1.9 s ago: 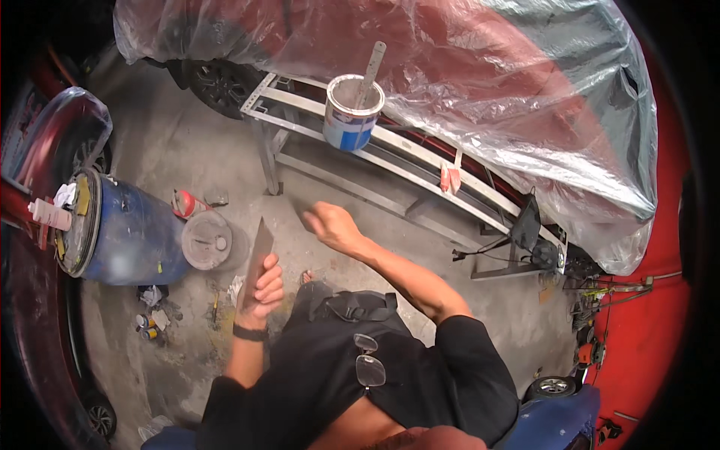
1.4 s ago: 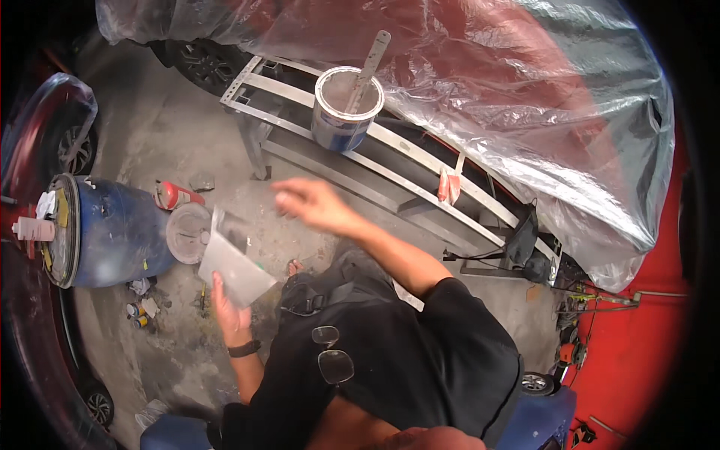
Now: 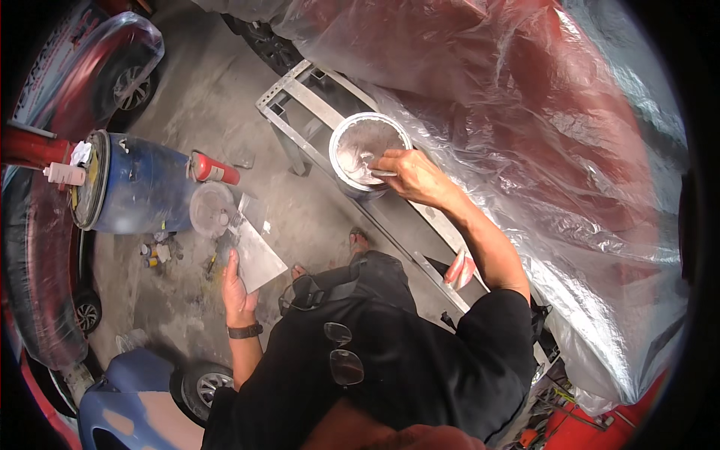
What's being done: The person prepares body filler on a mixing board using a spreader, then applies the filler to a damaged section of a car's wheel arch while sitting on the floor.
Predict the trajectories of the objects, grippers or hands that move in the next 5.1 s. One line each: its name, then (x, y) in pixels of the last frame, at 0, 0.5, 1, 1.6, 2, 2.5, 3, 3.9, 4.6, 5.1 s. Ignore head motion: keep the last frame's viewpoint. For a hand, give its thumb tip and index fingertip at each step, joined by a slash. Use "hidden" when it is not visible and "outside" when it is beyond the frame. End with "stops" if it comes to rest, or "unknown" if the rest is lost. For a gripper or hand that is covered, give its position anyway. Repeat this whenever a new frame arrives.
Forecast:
metal mixing plate: (255, 258) (259, 251) (273, 194) (349, 124) (339, 116) (337, 111) (292, 148) (338, 317) (421, 248) (444, 252)
metal filler spreader: (252, 211) (255, 206) (265, 145) (334, 81) (363, 94) (340, 63) (298, 88) (369, 263) (491, 296) (483, 309)
long metal stirring stick: (381, 171) (378, 164) (447, 132) (502, 136) (417, 202) (501, 160) (409, 135) (415, 123) stops
left hand: (231, 251)/(243, 241) (236, 243)/(246, 233) (254, 186)/(266, 176) (334, 101)/(351, 103) (337, 86)/(351, 90) (320, 92)/(342, 95) (284, 135)/(295, 125) (333, 280)/(340, 280) (413, 231)/(406, 225) (430, 235)/(429, 222)
right hand: (384, 178)/(376, 169) (380, 171)/(371, 161) (478, 125)/(468, 121) (578, 155)/(564, 141) (442, 291)/(449, 248) (568, 219)/(565, 194) (413, 117)/(419, 124) (413, 283)/(405, 277) (502, 306)/(491, 307) (495, 319)/(486, 316)

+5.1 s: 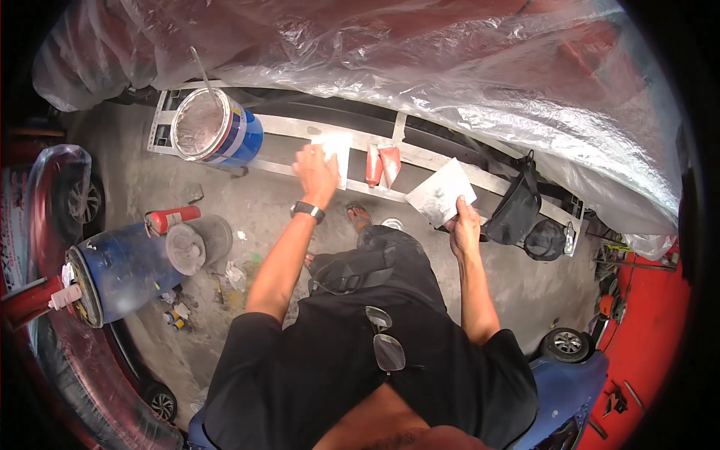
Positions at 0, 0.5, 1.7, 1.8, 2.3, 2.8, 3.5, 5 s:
metal filler spreader: (441, 192) (444, 193) (293, 221) (293, 220) (303, 218) (357, 178) (275, 198) (316, 201)
cut red hardener tube: (374, 165) (355, 157) (244, 205) (244, 205) (249, 183) (228, 190) (229, 184) (237, 177)
left hand: (330, 153)/(319, 142) (361, 173)/(352, 153) (188, 186)/(234, 181) (189, 187)/(232, 177) (211, 169)/(254, 172) (180, 179)/(222, 166) (182, 175)/(228, 161) (194, 162)/(238, 157)
right hand: (462, 197)/(451, 198) (464, 196)/(453, 190) (313, 235)/(303, 216) (314, 231)/(306, 213) (305, 216)/(309, 206) (364, 174)/(367, 172) (300, 208)/(299, 192) (320, 184)/(311, 176)

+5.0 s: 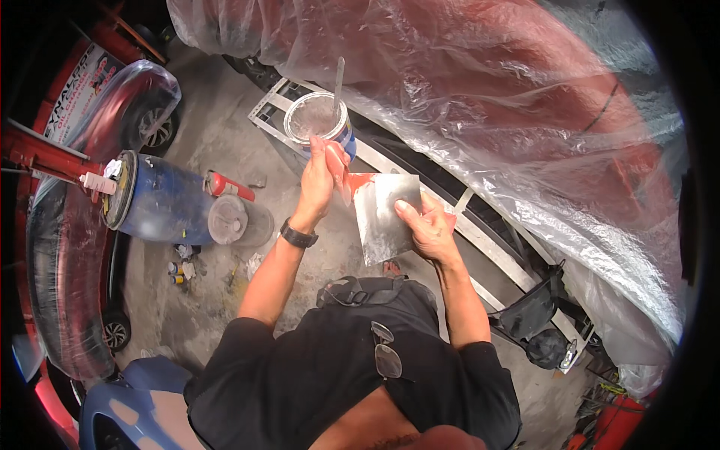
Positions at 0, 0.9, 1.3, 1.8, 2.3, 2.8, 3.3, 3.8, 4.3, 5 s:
metal mixing plate: (405, 200) (405, 200) (405, 200) (405, 200) (405, 200) (405, 200) (405, 200) (414, 195) (360, 190) (146, 301)
metal filler spreader: (387, 216) (385, 212) (410, 220) (458, 240) (434, 228) (446, 243) (495, 268) (491, 266) (442, 213) (232, 275)
cut red hardener tube: (338, 169) (351, 174) (361, 174) (405, 192) (419, 190) (418, 190) (428, 225) (425, 225) (425, 225) hidden
left hand: (313, 138)/(343, 156) (327, 148)/(357, 167) (329, 140)/(363, 156) (395, 165)/(408, 181) (408, 166)/(423, 180) (408, 161)/(419, 181) (436, 217)/(421, 212) (406, 198)/(396, 193) (350, 190)/(357, 189) (165, 285)/(177, 272)
right hand: (398, 204)/(391, 197) (392, 201)/(386, 188) (422, 209)/(415, 201) (469, 235)/(464, 228) (441, 233)/(449, 219) (459, 234)/(453, 225) (504, 264)/(503, 259) (501, 266)/(498, 260) (451, 228)/(450, 220) (248, 281)/(230, 282)

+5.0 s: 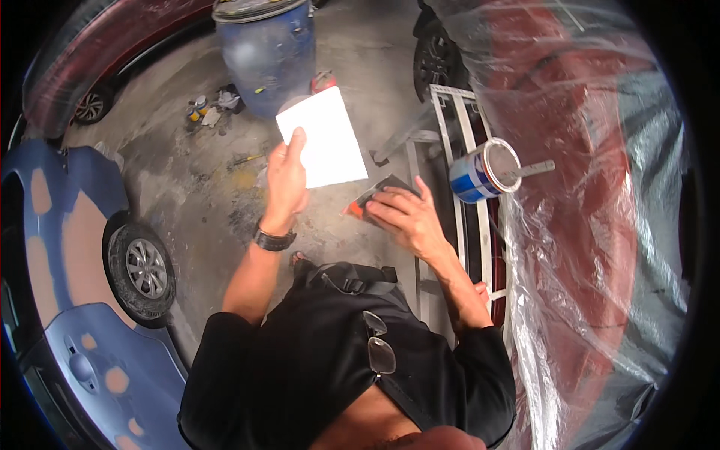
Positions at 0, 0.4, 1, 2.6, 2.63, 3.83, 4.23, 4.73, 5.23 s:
metal mixing plate: (322, 138) (173, 141) (167, 128) (166, 147) (164, 143) (122, 182) (135, 111) (125, 82) (119, 87)
metal filler spreader: (380, 201) (279, 161) (292, 107) (242, 132) (237, 127) (222, 139) (186, 124) (167, 90) (174, 115)
left hand: (301, 133)/(321, 136) (233, 147)/(250, 131) (183, 144)/(195, 133) (199, 166)/(212, 161) (199, 165)/(213, 161) (146, 200)/(155, 188) (151, 151)/(161, 155) (143, 120)/(153, 115) (135, 127)/(151, 136)
right hand: (387, 220)/(372, 205) (302, 183)/(270, 176) (277, 89)/(266, 99) (252, 141)/(250, 128) (257, 135)/(243, 123) (235, 160)/(202, 153) (204, 131)/(176, 122) (186, 87)/(169, 91) (185, 126)/(162, 129)

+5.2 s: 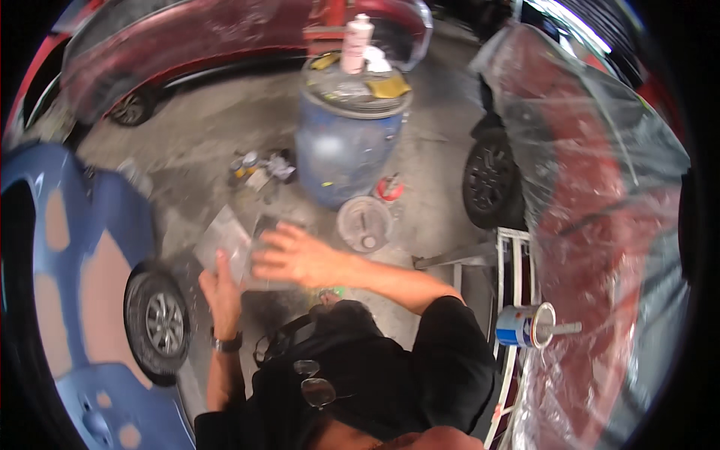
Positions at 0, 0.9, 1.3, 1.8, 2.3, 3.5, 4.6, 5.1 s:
metal mixing plate: (226, 245) (236, 234) (235, 239) (248, 235) (254, 217) (254, 217) (237, 214) (260, 210)
metal filler spreader: (273, 252) (308, 209) (283, 231) (283, 223) (299, 225) (350, 139) (314, 244) (312, 196)
left hand: (218, 251)/(236, 264) (223, 236)/(229, 226) (229, 242)/(241, 235) (234, 234)/(244, 224) (250, 225)/(262, 242) (233, 221)/(240, 208) (209, 215)/(233, 206) (241, 211)/(247, 195)
right hand: (287, 272)/(257, 267) (322, 237)/(293, 218) (310, 249)/(275, 233) (304, 237)/(278, 219) (311, 248)/(282, 242) (357, 138)/(352, 132) (326, 261)/(297, 259) (327, 221)/(299, 204)

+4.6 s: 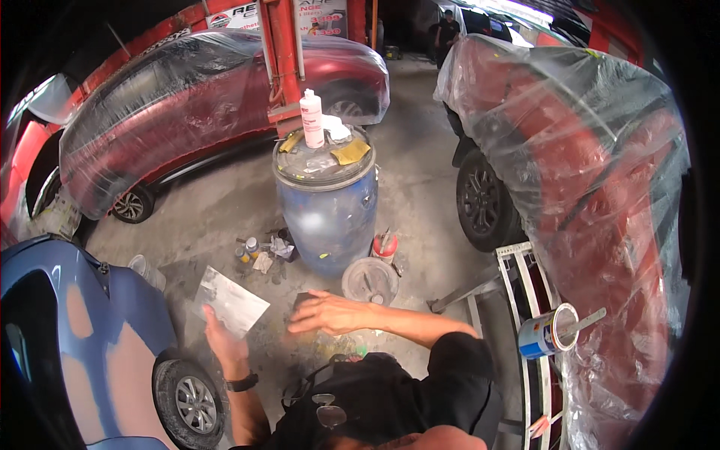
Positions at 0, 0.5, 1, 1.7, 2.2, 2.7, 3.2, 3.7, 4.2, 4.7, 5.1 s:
metal mixing plate: (231, 303) (247, 297) (239, 291) (266, 315) (255, 305) (234, 290) (234, 298) (240, 300) (259, 295) (245, 284) (262, 297)
metal filler spreader: (304, 316) (287, 276) (314, 309) (309, 281) (294, 316) (270, 319) (275, 279) (275, 290) (305, 263) (310, 294) (318, 282)
left hand: (207, 306)/(227, 296) (231, 300)/(234, 286) (229, 294)/(233, 281) (255, 301)/(267, 297) (248, 305)/(263, 323) (230, 298)/(242, 282) (231, 299)/(238, 291) (237, 304)/(245, 296) (244, 296)/(252, 300) (233, 285)/(244, 277) (250, 295)/(257, 284)
right hand: (318, 329)/(291, 332) (307, 294)/(277, 285) (310, 283)/(305, 283) (322, 300)/(304, 288) (311, 324)/(282, 321) (292, 337)/(269, 327) (304, 290)/(273, 278) (299, 300)/(267, 293) (326, 289)/(298, 275) (332, 305)/(308, 298) (329, 304)/(302, 290)

